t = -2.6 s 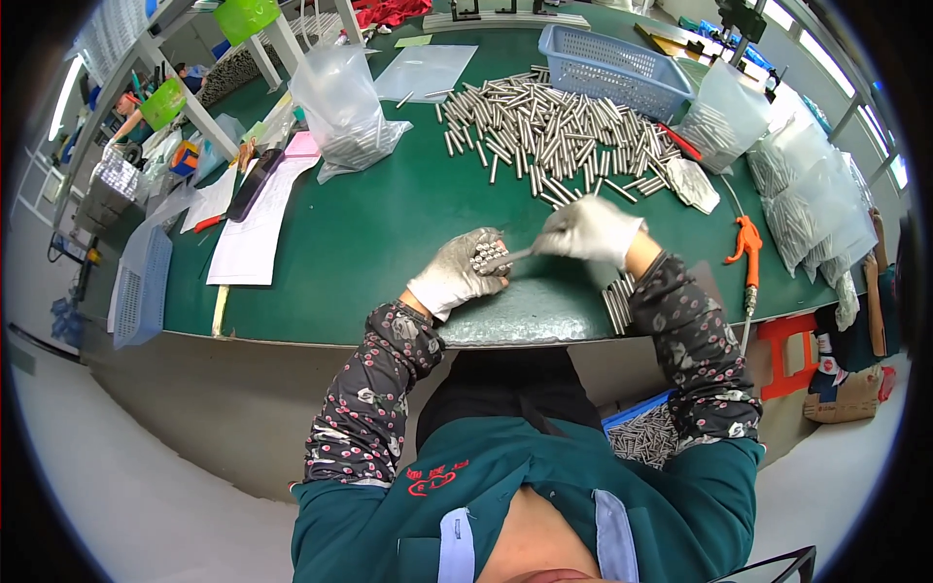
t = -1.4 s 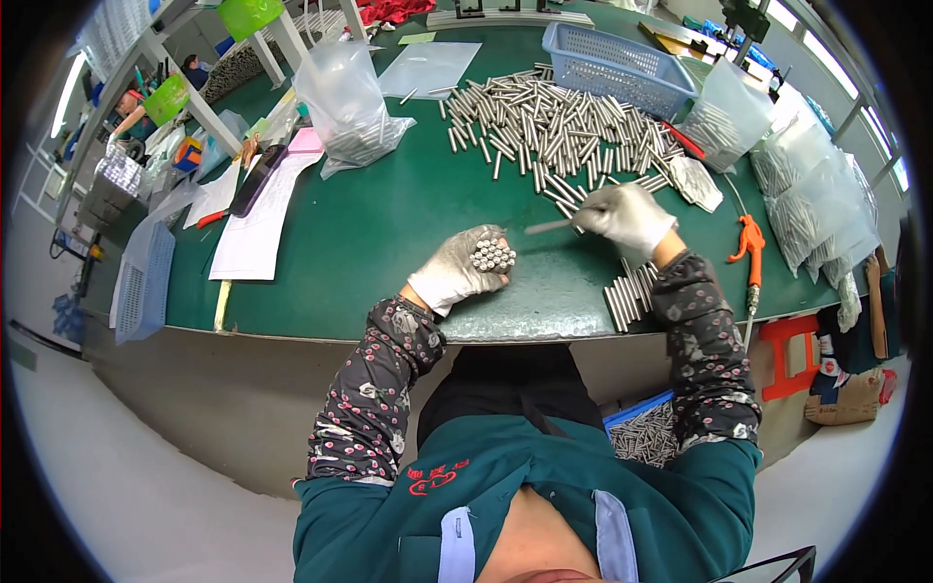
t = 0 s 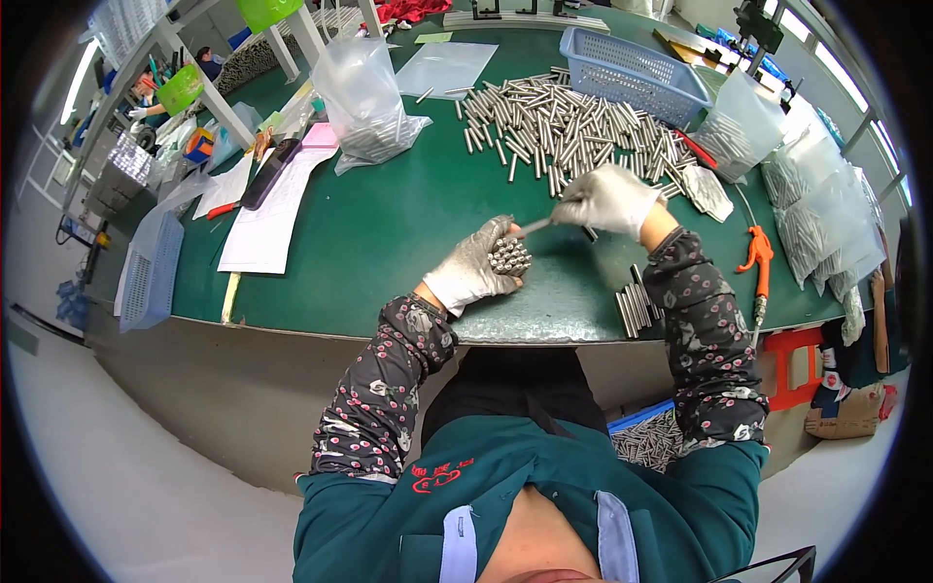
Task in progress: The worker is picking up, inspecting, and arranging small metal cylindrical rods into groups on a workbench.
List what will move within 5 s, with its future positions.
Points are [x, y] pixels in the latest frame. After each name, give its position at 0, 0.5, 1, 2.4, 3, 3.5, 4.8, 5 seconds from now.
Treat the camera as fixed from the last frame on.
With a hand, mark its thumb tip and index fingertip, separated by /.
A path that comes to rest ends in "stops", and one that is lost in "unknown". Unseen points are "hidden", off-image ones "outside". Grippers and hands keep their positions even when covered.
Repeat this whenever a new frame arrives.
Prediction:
thin metal file with red handle: [561, 217] [542, 228] [539, 235] [554, 230] [555, 238] [557, 235] stops
gray-brown sanding block: [708, 293] [708, 293] [708, 293] [708, 293] [708, 293] [708, 293] [705, 289] [674, 246]
left hand: [518, 295]/[520, 233] [522, 295]/[517, 222] [520, 295]/[517, 224] [518, 294]/[512, 213] [515, 291]/[515, 211] [513, 288]/[511, 212] [512, 278]/[504, 229] [515, 277]/[506, 227]
right hand: [555, 221]/[566, 211] [545, 224]/[555, 216] [549, 228]/[560, 220] [555, 226]/[564, 221] [569, 248]/[553, 235] [572, 238]/[560, 228] [695, 294]/[715, 257] [663, 264]/[672, 228]

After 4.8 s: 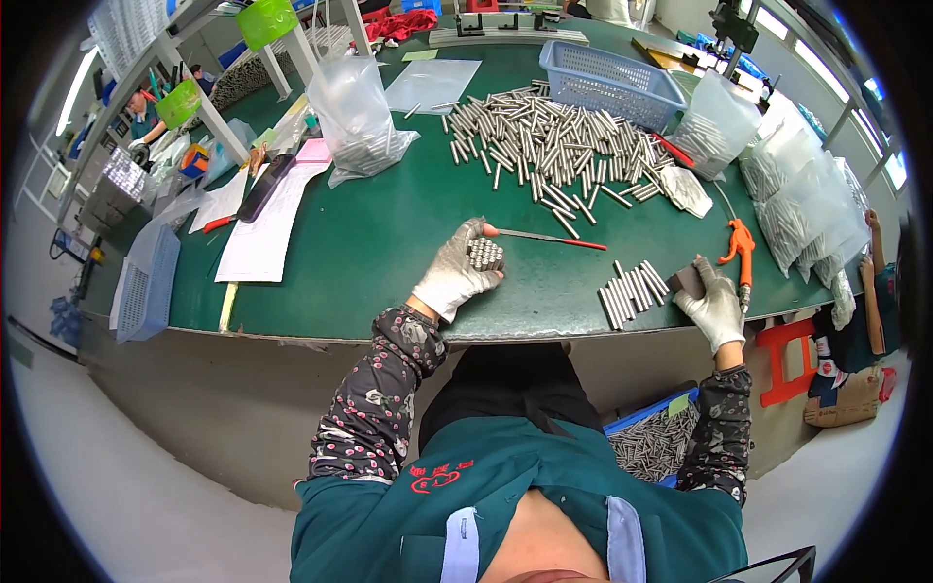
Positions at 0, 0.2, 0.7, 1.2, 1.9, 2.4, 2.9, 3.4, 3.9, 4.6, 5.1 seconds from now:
gray-brown sanding block: [691, 284] [656, 241] [499, 241] [505, 226] [499, 233] [516, 231] [539, 232] [535, 223] [537, 210] [521, 220] [556, 233]
left hand: [503, 282]/[494, 235] [506, 281]/[496, 233] [508, 274]/[496, 222] [511, 279]/[486, 205] [510, 279]/[491, 217] [510, 276]/[492, 215] [504, 283]/[501, 229] [502, 279]/[489, 218] [502, 281]/[479, 206] stops
right hand: [682, 291]/[700, 254] [647, 261]/[654, 226] [504, 249]/[507, 228] [509, 229]/[509, 220] [510, 232]/[513, 217] [520, 233]/[520, 219] [539, 237]/[543, 224] [523, 231]/[529, 219] [522, 222]/[525, 205] [508, 229]/[513, 216] [501, 265]/[494, 241]

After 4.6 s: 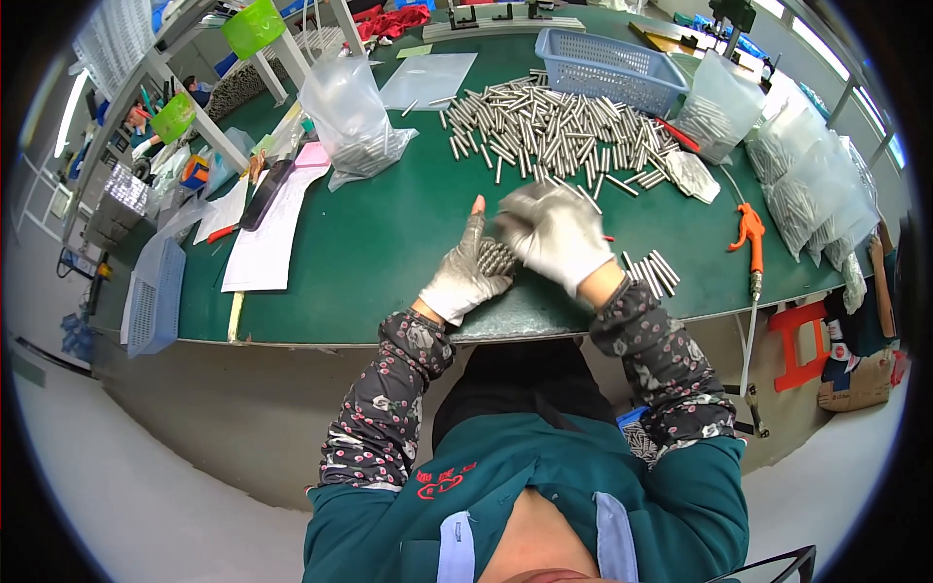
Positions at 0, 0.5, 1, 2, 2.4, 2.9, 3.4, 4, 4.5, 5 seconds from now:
bundle of metal rods: [496, 258] [483, 257] stops
gray-brown sanding block: [525, 214] [561, 226] [561, 226] [553, 232] [526, 202] [537, 199] [512, 202] [477, 248] [485, 226] [528, 225]
left hand: [513, 285]/[479, 200] [510, 283]/[479, 199] [500, 279]/[473, 210] [499, 274]/[458, 198] [507, 277]/[459, 197] [493, 274]/[456, 200] [499, 269]/[447, 195] [501, 273]/[447, 199] [496, 260]/[451, 202] [498, 282]/[451, 202]
right hand: [512, 225]/[517, 211] [506, 261]/[498, 237] [481, 262]/[478, 241] [543, 255]/[545, 207] [515, 223]/[517, 190] [525, 219]/[528, 188] [502, 223]/[501, 200] [491, 246]/[491, 225] [488, 239]/[488, 212] [517, 246]/[519, 219]

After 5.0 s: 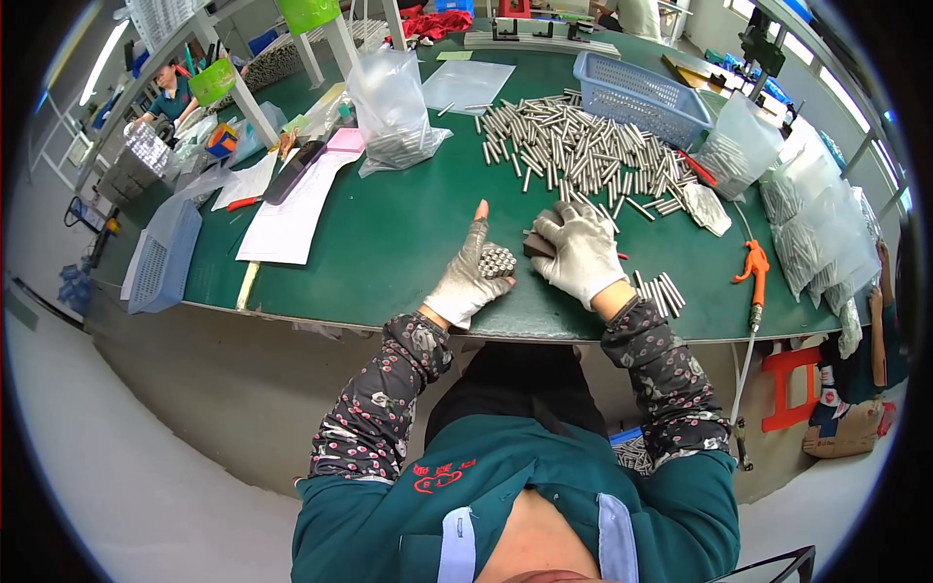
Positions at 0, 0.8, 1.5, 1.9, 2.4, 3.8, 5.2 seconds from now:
gray-brown sanding block: [550, 236] [565, 240] [552, 242] [552, 219] [541, 223] [543, 284] [544, 207]
right hand: [536, 255]/[541, 229] [505, 272]/[506, 254] [543, 269]/[554, 217] [531, 255]/[535, 218] [525, 257]/[525, 220] [554, 320]/[553, 280] [521, 245]/[518, 217]

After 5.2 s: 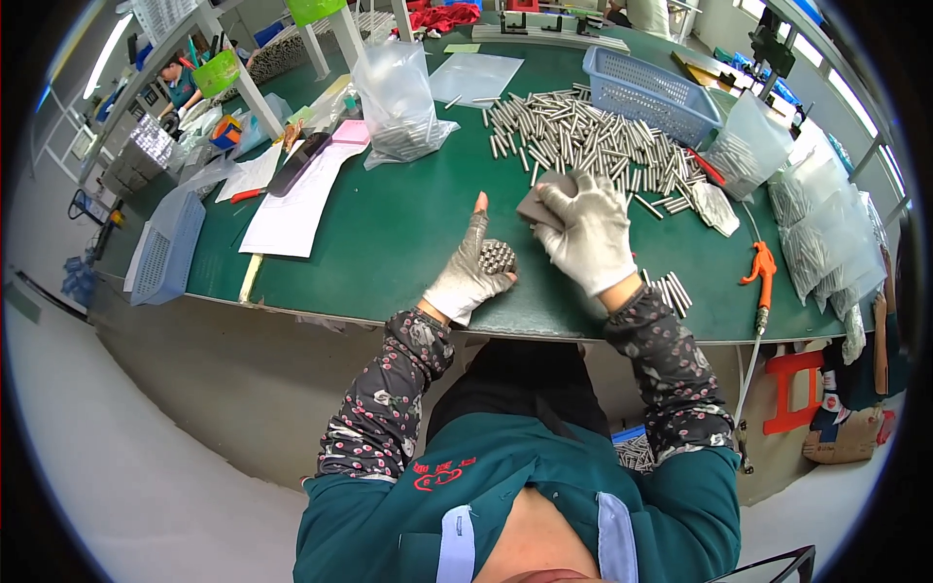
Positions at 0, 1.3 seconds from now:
gray-brown sanding block: [550, 203] [566, 242]
left hand: [522, 282]/[478, 194] [512, 297]/[495, 231]
right hand: [526, 241]/[523, 212] [492, 266]/[486, 250]

